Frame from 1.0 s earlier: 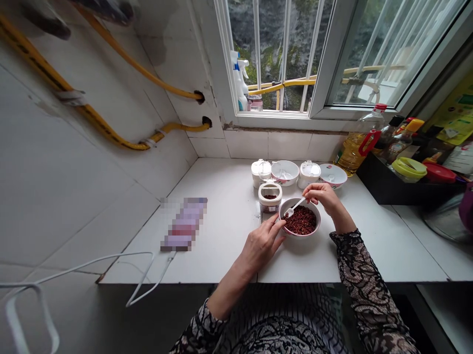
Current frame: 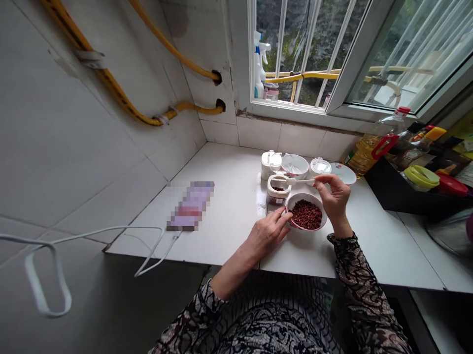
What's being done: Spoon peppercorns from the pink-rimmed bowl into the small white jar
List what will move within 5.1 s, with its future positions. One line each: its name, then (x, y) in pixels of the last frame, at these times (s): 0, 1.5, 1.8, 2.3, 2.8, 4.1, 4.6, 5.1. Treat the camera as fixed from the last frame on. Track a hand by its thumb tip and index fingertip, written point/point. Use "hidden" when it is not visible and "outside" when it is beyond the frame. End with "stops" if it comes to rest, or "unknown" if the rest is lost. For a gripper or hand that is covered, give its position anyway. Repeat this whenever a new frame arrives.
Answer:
small white plastic spoon: (300, 181) (304, 201) (305, 200) (305, 199) (304, 201) (304, 200) (305, 199) (291, 185)
right hand: (316, 180)/(313, 180) (317, 191)/(313, 191) (317, 190)/(314, 191) (317, 191)/(314, 191) (316, 191)/(313, 191) (316, 191)/(314, 191) (317, 190)/(314, 190) (299, 185)/(295, 188)

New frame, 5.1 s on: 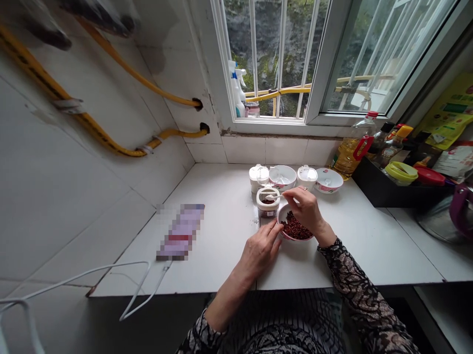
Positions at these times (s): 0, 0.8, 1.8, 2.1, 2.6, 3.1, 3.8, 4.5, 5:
small white plastic spoon: (278, 197) (293, 214) (288, 191) (277, 198) (294, 214) (296, 214) (283, 192) (290, 215) (294, 212)
right hand: (286, 195)/(283, 199) (302, 206)/(299, 207) (302, 186)/(301, 187) (287, 196)/(283, 201) (302, 206)/(297, 211) (307, 204)/(303, 206) (292, 189)/(288, 191) (297, 205)/(291, 208) (303, 201)/(300, 203)

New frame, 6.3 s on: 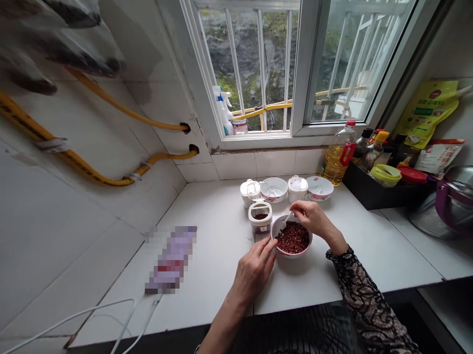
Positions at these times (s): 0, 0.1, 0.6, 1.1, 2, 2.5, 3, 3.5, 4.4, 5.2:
small white plastic spoon: (287, 219) (286, 222) (287, 222) (286, 212) (288, 209) (284, 227) (287, 222) (286, 227) (286, 217) (289, 215)
right hand: (295, 210)/(289, 213) (292, 213)/(286, 216) (296, 211)/(293, 213) (295, 205)/(293, 206) (299, 201)/(296, 202) (291, 216)/(285, 219) (295, 214)/(289, 216) (292, 217)/(289, 218) (296, 208)/(293, 209) (299, 206)/(293, 209)

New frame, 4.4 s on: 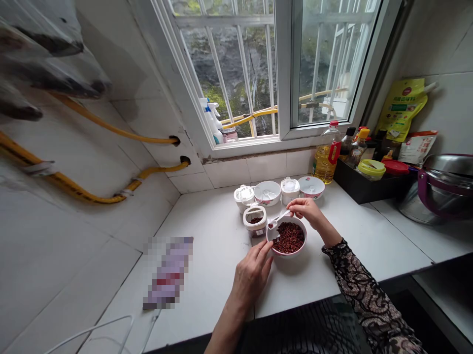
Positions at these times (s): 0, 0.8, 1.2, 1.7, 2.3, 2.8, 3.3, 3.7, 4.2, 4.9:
small white plastic spoon: (280, 218) (283, 216) (280, 228) (283, 222) (283, 223) (279, 217) (267, 208) (282, 218) (281, 225) (284, 224)
right hand: (289, 208)/(286, 209) (291, 207)/(286, 209) (287, 218)/(280, 222) (292, 213)/(287, 215) (292, 213)/(288, 215) (289, 208)/(286, 209) (279, 205)/(273, 207) (291, 211)/(285, 213) (290, 214)/(286, 216) (293, 213)/(288, 215)

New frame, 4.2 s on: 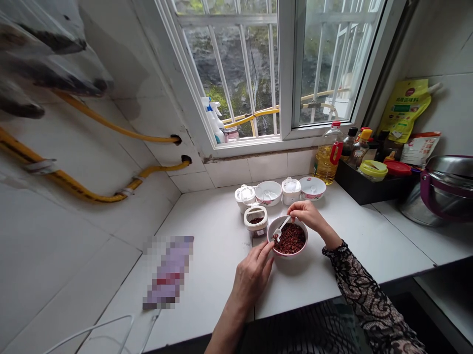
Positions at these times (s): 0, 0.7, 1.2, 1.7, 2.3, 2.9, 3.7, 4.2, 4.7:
small white plastic spoon: (282, 225) (285, 224) (286, 223) (273, 204) (282, 219) (282, 225) (278, 209) (277, 208) (280, 229)
right hand: (291, 214)/(287, 217) (294, 214)/(289, 216) (294, 213)/(290, 215) (286, 199)/(282, 199) (291, 211)/(286, 214) (291, 215)/(286, 217) (288, 202)/(285, 203) (289, 203)/(284, 204) (287, 219)/(280, 223)

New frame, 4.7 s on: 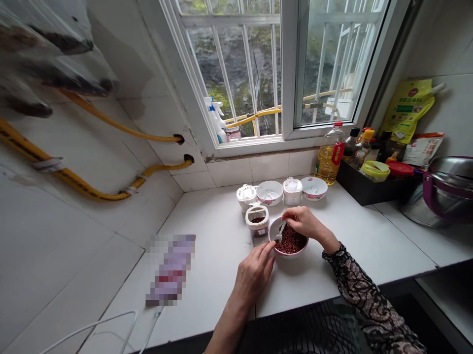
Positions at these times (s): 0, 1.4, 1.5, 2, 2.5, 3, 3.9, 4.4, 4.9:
small white plastic spoon: (282, 229) (268, 205) (265, 211) (283, 223) (282, 229) (284, 224) (271, 208) (283, 224) (284, 225)
right hand: (289, 219)/(281, 222) (279, 204)/(273, 204) (275, 210)/(268, 213) (291, 214)/(285, 217) (291, 219)/(285, 222) (294, 214)/(290, 216) (283, 206)/(276, 208) (290, 217)/(283, 220) (292, 216)/(287, 218)

